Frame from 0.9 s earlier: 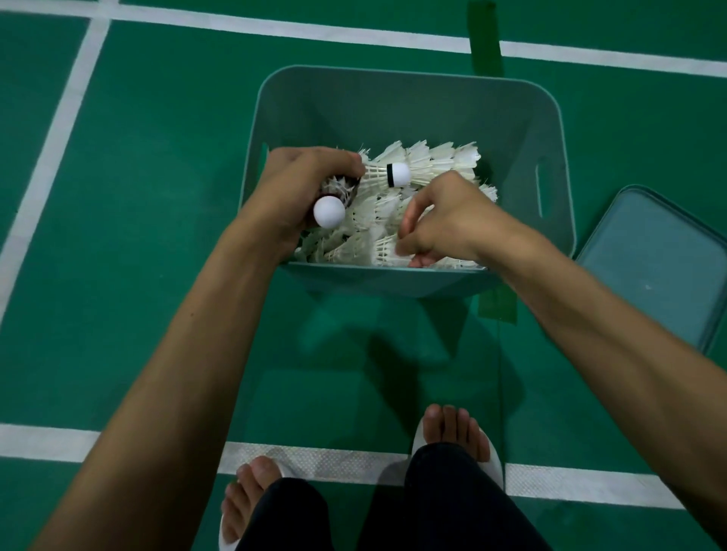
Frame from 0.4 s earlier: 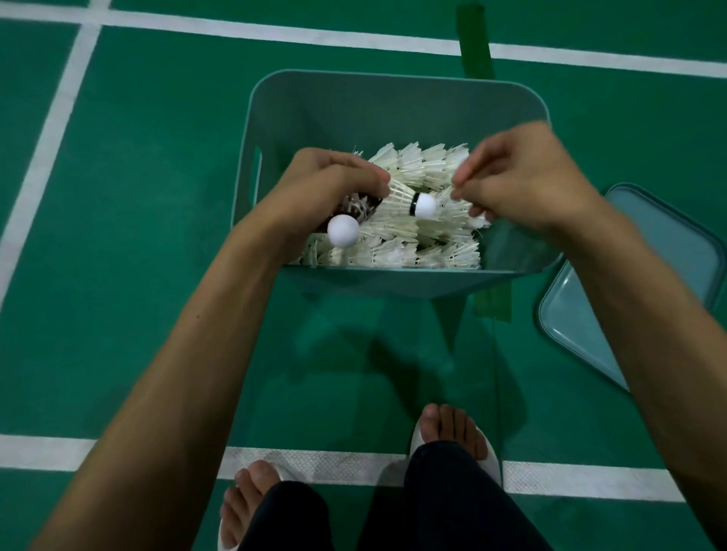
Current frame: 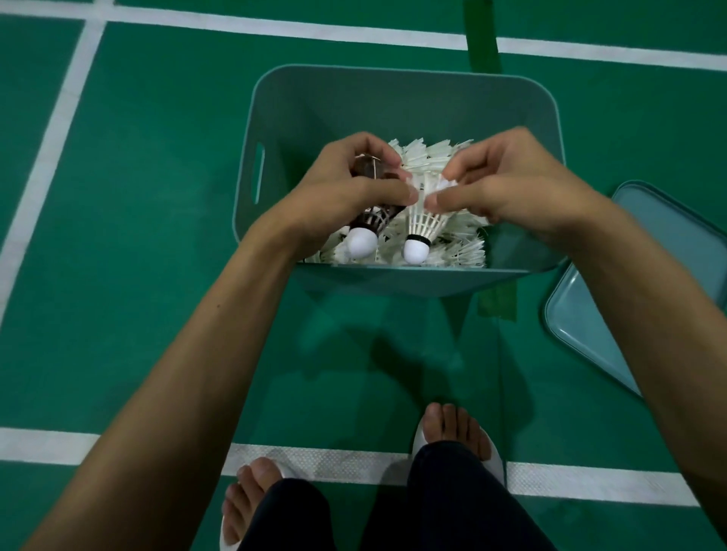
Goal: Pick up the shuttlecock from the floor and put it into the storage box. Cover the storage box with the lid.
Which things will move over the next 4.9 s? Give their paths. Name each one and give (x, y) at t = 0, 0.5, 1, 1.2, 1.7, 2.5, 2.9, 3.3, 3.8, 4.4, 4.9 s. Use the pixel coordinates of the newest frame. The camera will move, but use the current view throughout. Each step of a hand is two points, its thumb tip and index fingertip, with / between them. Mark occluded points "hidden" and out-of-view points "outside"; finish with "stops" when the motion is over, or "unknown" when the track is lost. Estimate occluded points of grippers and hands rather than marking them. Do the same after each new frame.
white feather shuttlecock: (424, 225) (420, 245) (404, 250) (413, 251) (413, 251) (413, 251) (413, 251) (413, 251) (413, 251) (413, 251) hidden
black feather shuttlecock: (371, 214) (361, 215) (363, 205) (367, 208) (455, 208) (444, 248) (440, 252) (436, 249) (436, 249) (436, 249) hidden
teal plastic box lid: (640, 284) (640, 284) (640, 284) (640, 284) (640, 284) (640, 284) (640, 284) (640, 284) (640, 284) outside (486, 129)
left hand: (413, 199)/(396, 173) (400, 200)/(350, 168) (397, 196)/(365, 155) (405, 194)/(370, 151) (459, 232)/(468, 137) (347, 234)/(356, 234) (345, 224)/(368, 236) (395, 194)/(409, 197) (581, 339)/(597, 311) (626, 360)/(627, 341) (305, 208)/(313, 183)
right hand: (427, 204)/(444, 198) (428, 225)/(434, 226) (410, 241)/(420, 240) (423, 226)/(438, 243) (443, 180)/(445, 199) (459, 234)/(455, 235) (440, 229)/(450, 234) (590, 163)/(582, 196) (668, 344)/(714, 343) outside (656, 189)/(660, 174)

